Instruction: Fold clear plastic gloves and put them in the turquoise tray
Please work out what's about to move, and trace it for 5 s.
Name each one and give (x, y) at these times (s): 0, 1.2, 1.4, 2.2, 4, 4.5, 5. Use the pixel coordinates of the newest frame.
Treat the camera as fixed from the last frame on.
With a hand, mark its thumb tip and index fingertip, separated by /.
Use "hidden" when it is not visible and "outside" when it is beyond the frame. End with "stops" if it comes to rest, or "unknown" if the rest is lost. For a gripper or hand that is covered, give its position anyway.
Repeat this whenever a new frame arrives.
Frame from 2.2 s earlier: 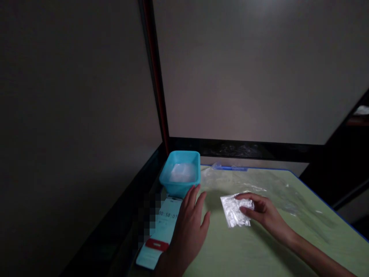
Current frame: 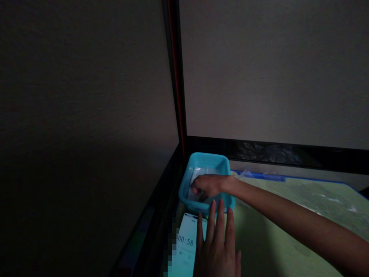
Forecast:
left hand: (227, 246)/(232, 211) (227, 248)/(233, 210) (227, 248)/(233, 211) (228, 249)/(233, 210) (256, 262)/(270, 262) outside outside
right hand: (201, 200)/(197, 197) (211, 186)/(203, 196) (211, 191)/(204, 201) (212, 187)/(205, 197) unknown

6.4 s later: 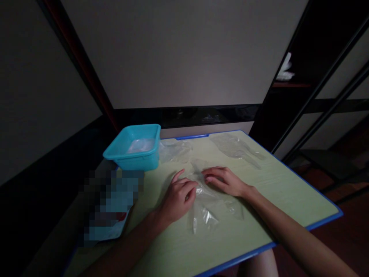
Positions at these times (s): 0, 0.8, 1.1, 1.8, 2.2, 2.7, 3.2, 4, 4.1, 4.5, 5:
clear plastic glove: (209, 200) (206, 206) (206, 206) (205, 205) (205, 206) (205, 205) (207, 191) (208, 191) (207, 191) (206, 190) (200, 188)
left hand: (195, 188)/(202, 189) (196, 193)/(198, 179) (200, 202)/(198, 178) (182, 185)/(182, 172) (184, 183)/(183, 170) (185, 186)/(182, 172) (200, 203)/(197, 178) (198, 198)/(191, 178) (199, 199)/(189, 178) (198, 199)/(188, 178) (189, 195)/(187, 174)
right hand: (208, 179)/(200, 175) (208, 177)/(200, 168) (196, 184)/(191, 169) (209, 181)/(205, 163) (193, 187)/(189, 168) (202, 183)/(198, 165) (208, 172)/(209, 157) (192, 185)/(188, 170) (190, 188)/(187, 172) (204, 178)/(203, 162) (203, 173)/(206, 159)

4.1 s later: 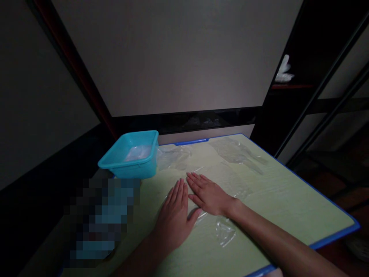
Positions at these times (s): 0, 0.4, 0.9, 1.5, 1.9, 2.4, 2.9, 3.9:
clear plastic glove: (208, 200) (207, 199) (200, 197) (197, 195) (199, 193) stops
left hand: (199, 209)/(188, 186) (197, 209)/(187, 186) (188, 205)/(186, 182) (218, 244)/(218, 240) (214, 231)/(217, 240) (212, 225)/(220, 221) (209, 230)/(220, 236) (213, 228)/(216, 235)
right hand: (189, 197)/(185, 180) (203, 186)/(203, 168) (203, 180)/(205, 165) (219, 183)/(219, 162) (245, 211)/(242, 192) (233, 218)/(228, 199) stops

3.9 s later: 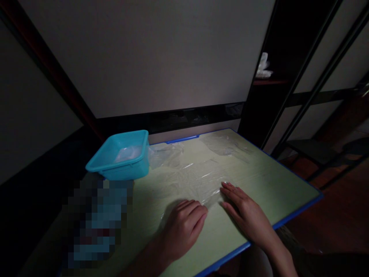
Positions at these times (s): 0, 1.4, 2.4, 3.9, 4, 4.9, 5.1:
clear plastic glove: (193, 185) (191, 189) (192, 190) (194, 194) (193, 194) (197, 188) (196, 188)
left hand: (205, 214)/(208, 220) (208, 226)/(212, 229) (208, 221)/(196, 196) (201, 262)/(208, 237) (202, 257)/(208, 243) (187, 191)/(192, 194) (183, 191)/(189, 188)
right hand: (222, 204)/(218, 190) (204, 192)/(198, 177) (194, 199)/(194, 180) (214, 217)/(213, 222) (214, 217)/(213, 222) (230, 193)/(221, 177) (232, 188)/(225, 174)

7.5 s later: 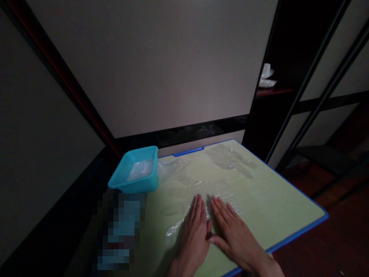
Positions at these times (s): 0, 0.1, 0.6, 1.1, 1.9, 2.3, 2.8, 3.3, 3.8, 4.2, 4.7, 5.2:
clear plastic glove: (201, 205) (201, 206) (200, 203) (200, 204) (194, 212) (195, 212) (192, 217) (195, 220) stops
left hand: (207, 221)/(204, 201) (207, 222)/(205, 202) (207, 222)/(205, 200) (185, 238)/(189, 216) (214, 249)/(218, 225) (226, 258)/(228, 238) (211, 249)/(218, 230) (218, 251)/(225, 234) (214, 242)/(219, 222) (226, 246)/(223, 215) (228, 255)/(225, 218) (227, 254)/(225, 216)
right hand: (210, 239)/(210, 204) (211, 240)/(210, 205) (209, 242)/(209, 206) (227, 236)/(222, 204) (202, 182)/(202, 178) (203, 184)/(204, 185) (204, 188)/(201, 181) (204, 193)/(198, 184) (201, 183)/(192, 182) (201, 182)/(194, 192) (197, 179)/(192, 186) (200, 176)/(196, 185)

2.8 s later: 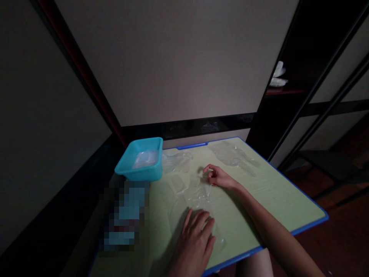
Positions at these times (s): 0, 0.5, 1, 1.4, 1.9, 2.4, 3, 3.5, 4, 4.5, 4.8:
clear plastic glove: (195, 207) (198, 209) (197, 212) (198, 211) (198, 210) (197, 211) (198, 212) (200, 220) stops
left hand: (212, 237)/(220, 221) (219, 240)/(227, 225) (215, 231)/(221, 213) (227, 235)/(225, 208) (227, 244)/(226, 210) (226, 243)/(227, 208) (231, 259)/(227, 214) (193, 235)/(202, 212) (190, 216)/(195, 208) (192, 215)/(196, 203) (193, 216)/(197, 205)
right hand: (207, 181)/(204, 174) (208, 185)/(202, 176) (206, 175)/(196, 174) (206, 174)/(197, 184) (202, 172)/(196, 178) (205, 169)/(200, 177) (201, 176)/(196, 187) (208, 183)/(208, 188) (228, 212)/(222, 215) (208, 202)/(208, 202) (199, 198)/(199, 200)

